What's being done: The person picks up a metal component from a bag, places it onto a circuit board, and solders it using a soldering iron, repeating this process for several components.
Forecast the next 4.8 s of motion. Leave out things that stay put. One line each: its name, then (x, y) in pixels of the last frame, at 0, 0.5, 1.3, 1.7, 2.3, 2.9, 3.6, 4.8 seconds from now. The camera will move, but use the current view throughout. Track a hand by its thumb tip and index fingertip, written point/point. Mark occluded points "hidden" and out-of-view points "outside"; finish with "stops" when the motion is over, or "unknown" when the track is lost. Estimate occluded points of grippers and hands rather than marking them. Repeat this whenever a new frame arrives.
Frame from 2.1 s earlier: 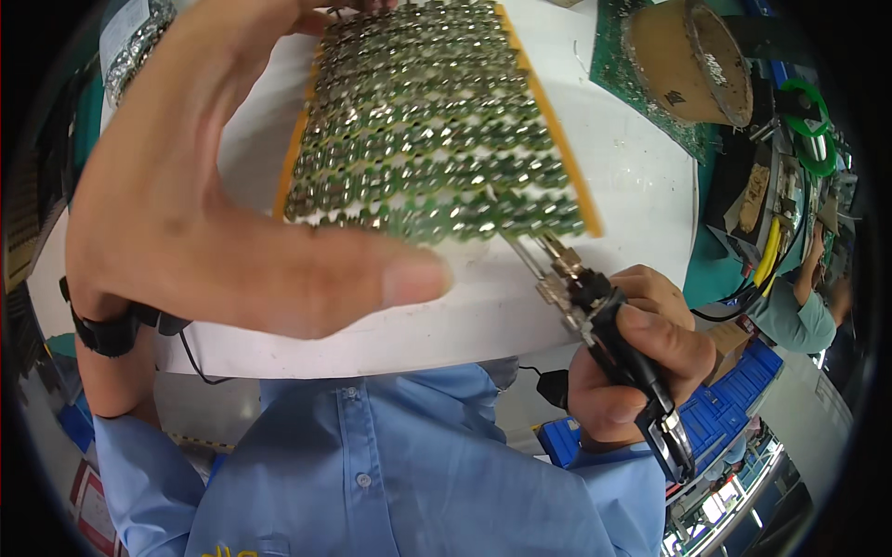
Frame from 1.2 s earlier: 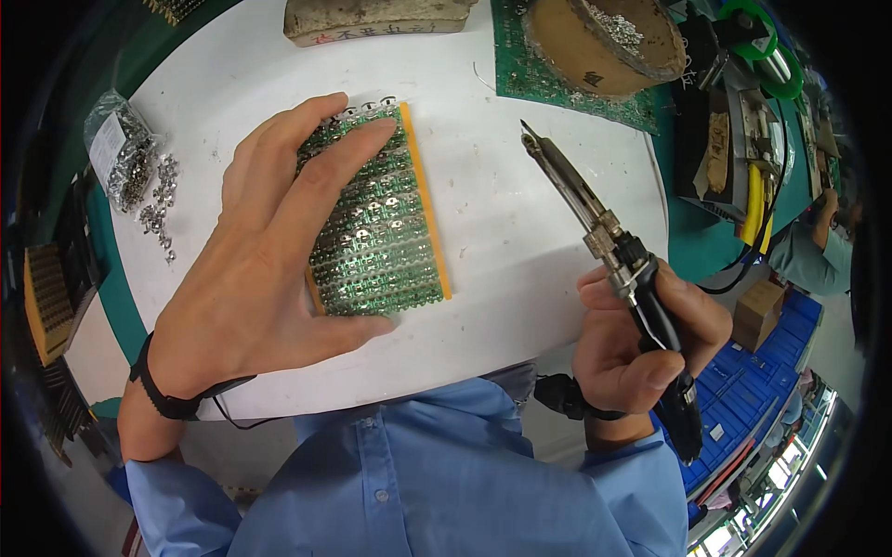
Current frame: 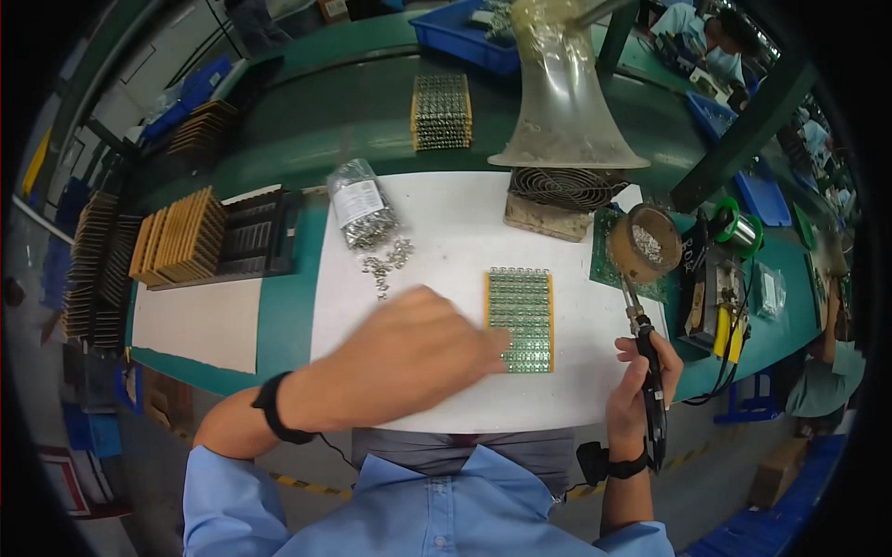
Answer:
black soldering iron with solder feed tube: (643, 334) (642, 339) (642, 338) (641, 346) (640, 348) (561, 398) (569, 406) (581, 298)
small silver metal contact: hidden hidden hidden hidden (385, 293) (513, 400) (516, 416) (523, 390)
right hand: (641, 359)/(653, 333) (635, 345)/(645, 326) (637, 343)/(646, 329) (639, 358)/(651, 335) (632, 370)/(656, 339) (510, 421)/(527, 416) (503, 437)/(531, 413) (541, 335)/(557, 324)

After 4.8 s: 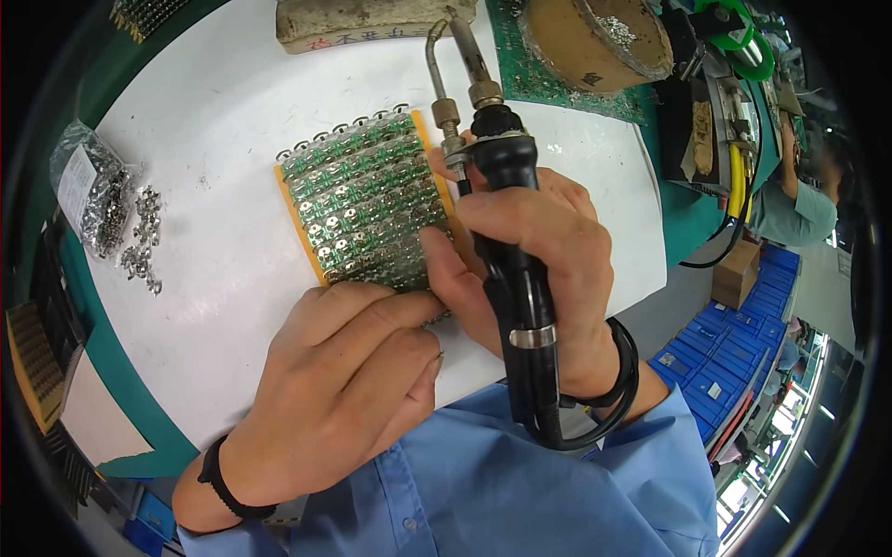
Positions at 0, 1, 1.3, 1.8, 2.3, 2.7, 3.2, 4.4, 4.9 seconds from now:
green circuit board panel with yellow edges: (374, 216) (382, 238) stops
black soldering iron with solder feed tube: (503, 146) (602, 332) (578, 349) (527, 384) (480, 388) (474, 378) (476, 376) (484, 382) (582, 332)
small silver metal contact: (440, 358) (343, 283) (340, 286) (345, 296) hidden hidden hidden hidden hidden
left hand: (413, 367)/(417, 354) (327, 290)/(317, 296) (326, 292)/(314, 295) (335, 290)/(328, 299) (342, 284)/(324, 299) (346, 278)/(327, 296) (347, 281)/(317, 295) (353, 277)/(324, 297) (332, 289)/(305, 306)
right hand: (437, 239)/(465, 224) (610, 467)/(639, 345) (604, 479)/(614, 371) (534, 496)/(548, 400) (502, 510)/(478, 402) (495, 498)/(467, 389) (499, 500)/(467, 388) (508, 498)/(485, 393) (614, 438)/(620, 331)

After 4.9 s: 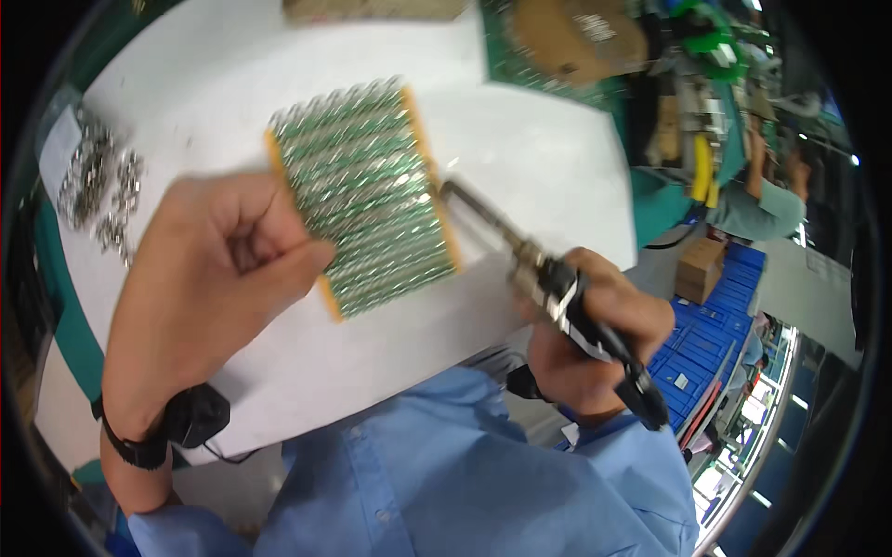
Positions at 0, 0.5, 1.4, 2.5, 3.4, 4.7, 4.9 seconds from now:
black soldering iron with solder feed tube: (560, 288) (637, 243) (456, 340) (470, 348) (605, 232) (536, 148) (494, 150)
left hand: (312, 256)/(285, 272) (317, 249)/(289, 269) (342, 242)/(315, 257) (326, 248)/(296, 260) (310, 256)/(287, 266) stops
right hand: (599, 391)/(596, 287) (668, 306)/(664, 213) (495, 468)/(454, 346) (507, 465)/(473, 351) (657, 354)/(642, 235) (451, 247)/(495, 182) (446, 229)/(456, 204)

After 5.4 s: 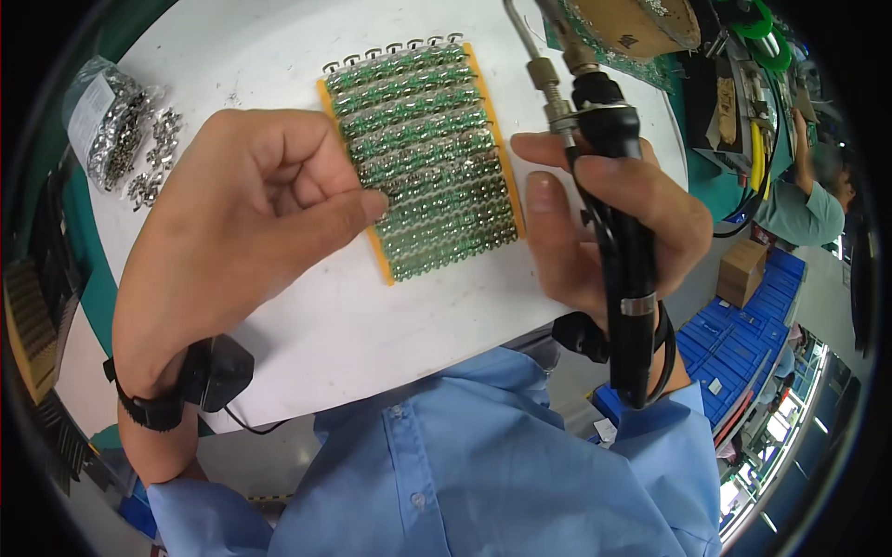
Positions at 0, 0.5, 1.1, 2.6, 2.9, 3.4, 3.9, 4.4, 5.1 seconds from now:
black soldering iron with solder feed tube: (605, 114) (620, 122) (628, 123) (562, 318) (591, 284) (649, 295) (616, 315) (561, 317) (542, 302)
small silver metal contact: hidden hidden (151, 181) (435, 351) (418, 298) (392, 217) (392, 212) (404, 211) (407, 214)
left hand: (366, 208)/(340, 222) (123, 246)/(130, 240) (139, 198)/(138, 198) (418, 371)/(413, 344) (396, 313)/(386, 305) (380, 213)/(365, 215) (376, 208)/(366, 208) (396, 201)/(384, 206) (387, 203)/(369, 210)
right hand: (523, 189)/(537, 168) (557, 207)/(615, 135) (577, 197)/(620, 145) (463, 404)/(478, 384) (495, 399)/(539, 341) (614, 422)/(658, 315) (600, 469)/(641, 334) (574, 461)/(575, 325) (559, 452)/(564, 313)

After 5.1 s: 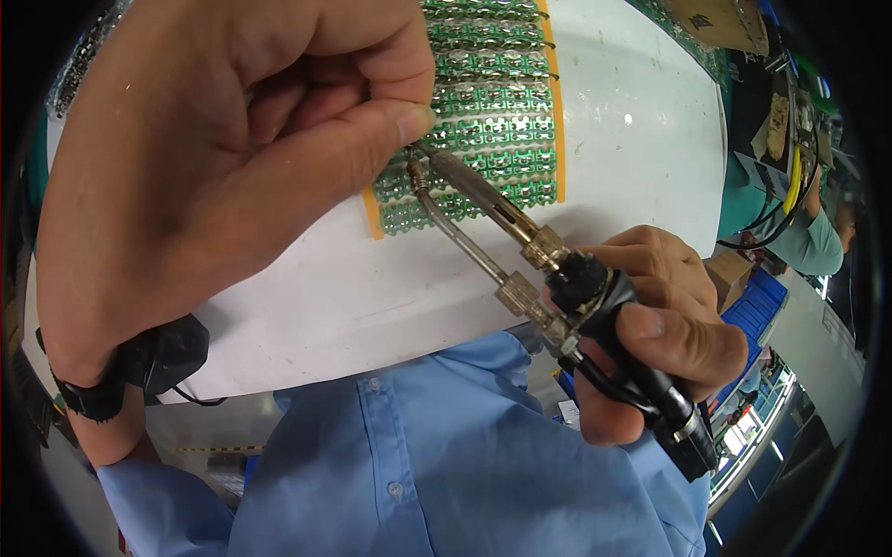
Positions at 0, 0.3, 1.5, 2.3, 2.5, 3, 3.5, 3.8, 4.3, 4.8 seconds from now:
black soldering iron with solder feed tube: (588, 291) (590, 288) (603, 299) (679, 290) (700, 253) (701, 194) (675, 201) (670, 210) (679, 214) (693, 236)
left hand: (391, 123)/(365, 128) (390, 126)/(368, 126) (352, 205)/(393, 128) (353, 208)/(385, 133) (343, 203)/(388, 118) (88, 162)/(94, 153) (135, 124)/(118, 139) (133, 121)/(118, 128) (104, 143)/(96, 127) (159, 232)/(137, 198)
right hand: (577, 479)/(623, 314) (576, 477)/(626, 313) (592, 464)/(628, 307) (696, 431)/(722, 301) (712, 402)/(724, 260) (680, 299)/(717, 198) (665, 289)/(689, 204) (667, 297)/(686, 211) (674, 317)/(693, 218) (534, 389)/(594, 250)

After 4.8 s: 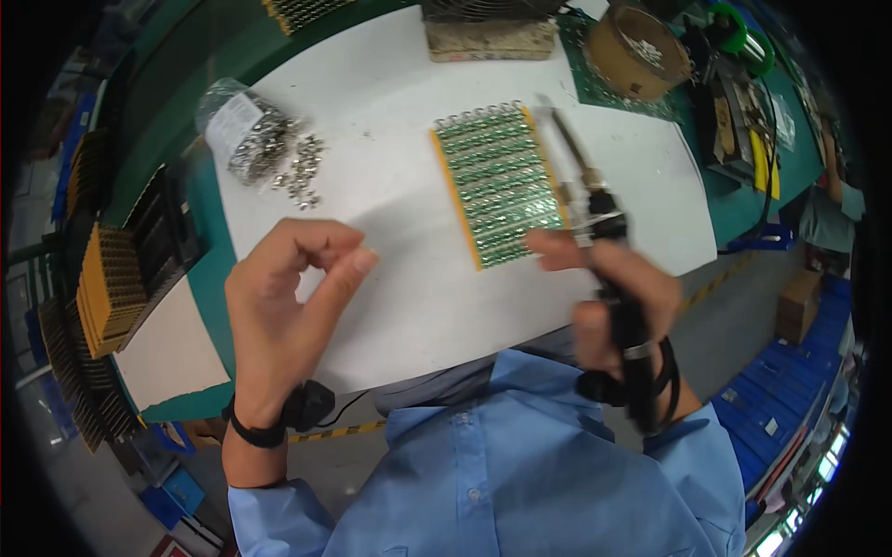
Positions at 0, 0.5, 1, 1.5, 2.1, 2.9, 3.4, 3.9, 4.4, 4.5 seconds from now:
black soldering iron with solder feed tube: (608, 226) (533, 258) (631, 245) (663, 252) (630, 279) (598, 278) stops
small silver metal contact: (367, 244) (460, 300) (482, 254) (498, 217) stops
left hand: (363, 260)/(348, 242) (446, 306)/(441, 283) (481, 256)/(471, 250) (486, 215)/(480, 215) (483, 215)/(479, 216) (486, 215)/(485, 218) (492, 213)/(488, 216) (484, 210)/(483, 207) (472, 248)/(487, 211) (473, 249)/(488, 212)
right hand: (553, 318)/(564, 247) (472, 311)/(480, 301) (571, 314)/(608, 282) (660, 356)/(675, 267) (647, 384)/(649, 273) (613, 389)/(602, 269) (611, 378)/(608, 273) (603, 375)/(605, 270) stops

